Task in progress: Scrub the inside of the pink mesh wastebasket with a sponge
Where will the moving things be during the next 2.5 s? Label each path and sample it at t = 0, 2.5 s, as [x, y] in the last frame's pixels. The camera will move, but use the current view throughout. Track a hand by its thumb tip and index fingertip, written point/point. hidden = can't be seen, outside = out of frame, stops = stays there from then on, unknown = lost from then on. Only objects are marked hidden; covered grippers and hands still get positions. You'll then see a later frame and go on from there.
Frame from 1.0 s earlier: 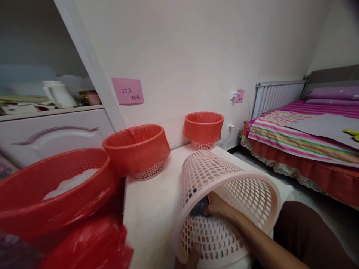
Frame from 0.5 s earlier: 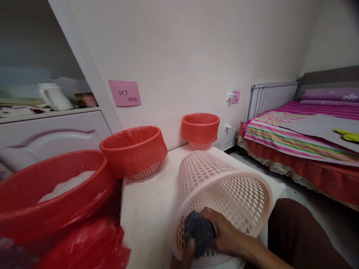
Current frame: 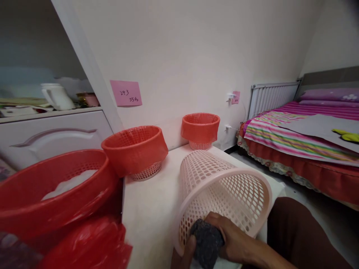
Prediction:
dark grey scrubbing sponge: [206, 242] [209, 234]
left hand: [191, 233]/[191, 218] [199, 239]/[192, 220]
right hand: [214, 253]/[205, 244] [223, 249]/[207, 228]

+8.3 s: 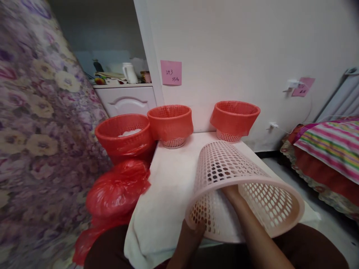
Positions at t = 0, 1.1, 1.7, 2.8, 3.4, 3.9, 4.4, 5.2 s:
pink mesh wastebasket: [236, 187] [235, 183] [234, 180] [238, 183] [241, 187] [242, 187] [248, 189] [242, 188]
dark grey scrubbing sponge: [216, 173] [210, 170] [222, 224] [219, 185] [226, 195] [218, 198] [230, 196] [219, 173]
left hand: [206, 219]/[202, 204] [208, 222]/[204, 207] [207, 220]/[207, 204] [213, 225]/[207, 208] [210, 222]/[205, 206] [209, 221]/[205, 206] [214, 224]/[212, 213] [210, 222]/[204, 206]
right hand: [218, 174]/[216, 167] [211, 170]/[210, 165] [233, 237]/[217, 213] [222, 194]/[221, 178] [229, 205]/[226, 186] [218, 207]/[217, 189] [234, 204]/[232, 188] [220, 172]/[218, 164]

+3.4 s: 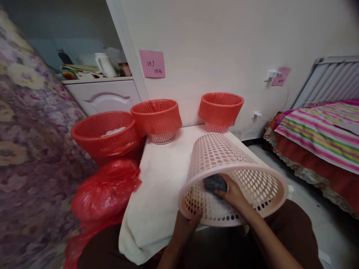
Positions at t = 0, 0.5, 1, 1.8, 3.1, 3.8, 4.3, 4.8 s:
dark grey scrubbing sponge: [215, 183] [207, 187] [218, 183] [207, 164] [216, 165] [210, 169] [201, 172] [214, 184]
left hand: [200, 209]/[195, 195] [199, 208]/[196, 195] [204, 210]/[202, 201] [201, 209]/[195, 195] [201, 208]/[194, 195] [201, 209]/[195, 195] [199, 209]/[197, 199] [200, 208]/[196, 199]
right hand: [217, 191]/[214, 175] [208, 195]/[206, 179] [222, 190]/[220, 175] [208, 162]/[206, 156] [217, 177]/[215, 165] [211, 175]/[210, 167] [200, 177]/[201, 169] [218, 192]/[218, 175]

